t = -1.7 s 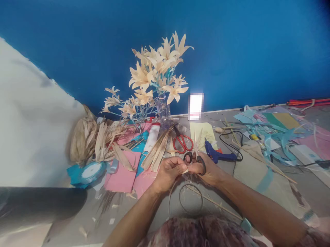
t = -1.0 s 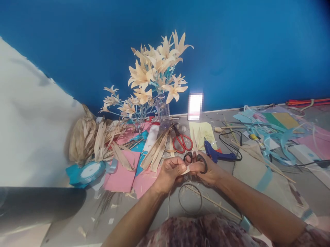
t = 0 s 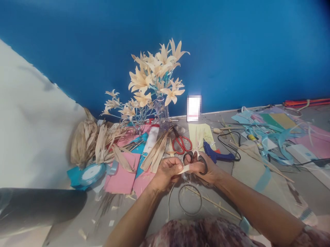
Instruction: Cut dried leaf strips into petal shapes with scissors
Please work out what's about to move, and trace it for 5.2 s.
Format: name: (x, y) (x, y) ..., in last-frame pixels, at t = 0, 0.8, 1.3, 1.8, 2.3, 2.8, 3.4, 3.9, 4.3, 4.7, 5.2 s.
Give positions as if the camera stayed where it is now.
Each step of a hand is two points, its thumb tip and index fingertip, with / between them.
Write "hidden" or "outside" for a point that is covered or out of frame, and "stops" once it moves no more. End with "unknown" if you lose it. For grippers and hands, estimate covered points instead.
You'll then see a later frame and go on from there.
pale dried leaf strip: (185, 169) (188, 166) (186, 170) (188, 169) (186, 169) (187, 172) (185, 179) (185, 180) (186, 178) (188, 170) (187, 169)
left hand: (181, 166)/(178, 172) (185, 169)/(182, 170) (189, 168)/(184, 171) (187, 168)/(184, 172) (184, 163)/(185, 172) (183, 171)/(184, 175) (189, 175)/(186, 177) (188, 178)/(186, 178) (190, 176)/(188, 177) (190, 174)/(188, 175) (189, 173)/(184, 174)
right hand: (188, 168)/(189, 167) (188, 171)/(191, 168) (187, 169)/(189, 164) (187, 166)/(189, 165) (189, 168)/(191, 164) (188, 170)/(190, 167) (191, 175)/(191, 170) (190, 176)/(190, 171) (191, 174)/(192, 169) (190, 169)/(191, 165) (188, 175)/(189, 167)

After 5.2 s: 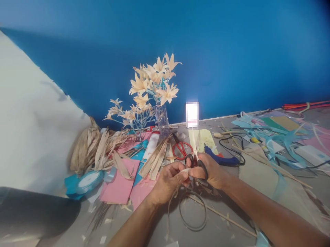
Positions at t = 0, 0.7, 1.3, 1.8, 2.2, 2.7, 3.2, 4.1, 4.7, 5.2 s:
black-handled scissors: (195, 161) (192, 162) (192, 181) (194, 183) (192, 175) (199, 160) (195, 162) (189, 163) (182, 177) (182, 176)
pale dried leaf strip: (186, 171) (178, 161) (173, 172) (174, 175) (175, 176) (180, 159) (175, 160) (174, 152) (168, 152) (168, 151)
left hand: (188, 174)/(184, 178) (176, 167)/(175, 170) (172, 174)/(170, 177) (173, 177)/(171, 179) (174, 179)/(170, 180) (163, 154)/(161, 154) (184, 165)/(183, 170) (178, 164)/(176, 168) (172, 162)/(170, 165) (171, 162)/(169, 166)
right hand: (186, 176)/(188, 168) (193, 170)/(186, 172) (200, 198)/(199, 199) (200, 200)/(204, 202) (192, 191)/(195, 189) (186, 167)/(191, 164) (181, 171)/(187, 168) (185, 162)/(186, 175) (177, 184)/(187, 198) (177, 183)/(190, 197)

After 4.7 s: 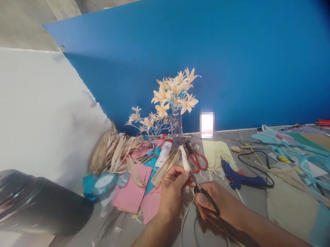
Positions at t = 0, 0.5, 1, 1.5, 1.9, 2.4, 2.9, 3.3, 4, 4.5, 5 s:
black-handled scissors: (199, 190) (199, 189) (199, 190) (199, 190) (200, 190) (200, 191) (200, 191) (201, 191) (206, 178) (216, 175) (208, 183)
pale dried leaf strip: (185, 161) (184, 160) (184, 160) (183, 160) (182, 159) (182, 160) (182, 160) (181, 161) (190, 175) (202, 182) (191, 175)
left hand: (189, 172)/(186, 176) (188, 172)/(185, 176) (187, 172)/(185, 177) (187, 172)/(185, 178) (188, 173)/(186, 177) (186, 175)/(184, 177) (184, 175)/(182, 178) (185, 176)/(182, 178) (190, 181)/(187, 183) (200, 187)/(195, 188) (186, 174)/(181, 173)
right hand: (195, 197)/(204, 217) (196, 197)/(208, 216) (197, 197)/(210, 217) (197, 198)/(214, 220) (197, 197)/(214, 218) (197, 197)/(215, 219) (198, 197)/(216, 220) (198, 197)/(218, 220) (199, 185)/(203, 193) (204, 182)/(208, 178) (211, 192)/(213, 207)

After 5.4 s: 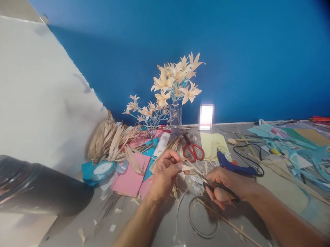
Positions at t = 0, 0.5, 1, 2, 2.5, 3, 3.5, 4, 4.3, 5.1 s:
black-handled scissors: (207, 182) (208, 183) (208, 184) (209, 181) (209, 182) (208, 181) (203, 172) (206, 182) stops
left hand: (184, 166)/(178, 162) (185, 167)/(177, 162) (185, 167)/(178, 162) (185, 164)/(177, 162) (187, 166)/(179, 160) (186, 166)/(178, 159) (188, 164)/(180, 158) (187, 167)/(177, 153) stops
right hand: (210, 199)/(219, 203) (207, 198)/(220, 202) (209, 200)/(219, 203) (208, 194)/(224, 199) (209, 198)/(222, 201) (207, 196)/(221, 199) (198, 189)/(204, 188) (208, 192)/(218, 204) (209, 196)/(220, 206) (208, 197)/(221, 206)

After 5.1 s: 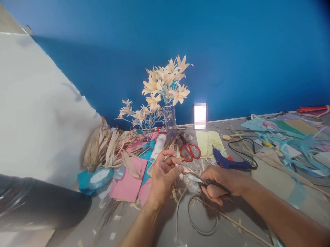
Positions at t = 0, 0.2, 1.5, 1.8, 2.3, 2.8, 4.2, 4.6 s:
black-handled scissors: (203, 181) (203, 181) (206, 163) (208, 163) (208, 165) (213, 157) (200, 173) (199, 179)
pale dried leaf strip: (185, 169) (185, 170) (195, 172) (197, 172) (197, 170) (199, 176) (186, 168) (184, 167)
left hand: (184, 167)/(173, 154) (183, 166)/(173, 154) (195, 172)/(191, 172) (196, 173)/(193, 177) (198, 174)/(193, 176) (200, 180)/(195, 179) (188, 170)/(185, 173) (185, 169)/(182, 172)
right hand: (204, 195)/(218, 202) (204, 195)/(218, 201) (196, 175)/(199, 168) (199, 175)/(199, 168) (197, 177)/(197, 170) (205, 168)/(205, 167) (198, 182)/(203, 189) (195, 195)/(208, 201)

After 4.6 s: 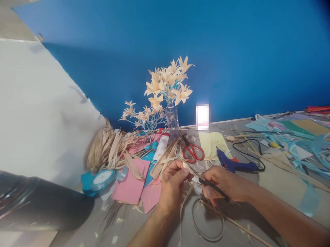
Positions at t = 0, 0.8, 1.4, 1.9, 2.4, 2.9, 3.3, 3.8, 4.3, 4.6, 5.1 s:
black-handled scissors: (203, 180) (208, 183) (207, 180) (211, 166) (214, 156) (210, 165) (202, 168) (196, 179) stops
pale dried leaf strip: (188, 168) (190, 172) (190, 174) (198, 173) (204, 174) (196, 168) (188, 163) (183, 161) stops
left hand: (189, 170)/(185, 173) (192, 174)/(190, 176) (192, 174)/(191, 177) (197, 173)/(195, 176) (205, 179)/(198, 179) (201, 175)/(196, 176) (192, 168)/(190, 171) (187, 166)/(183, 170) stops
right hand: (199, 197)/(214, 203) (207, 198)/(224, 207) (205, 193)/(216, 197) (201, 180)/(203, 172) (205, 165)/(206, 166) (198, 175)/(200, 169) (194, 178)/(201, 180) (192, 189)/(202, 200) (188, 192)/(201, 193) (188, 194)/(202, 194) (188, 191)/(204, 199)

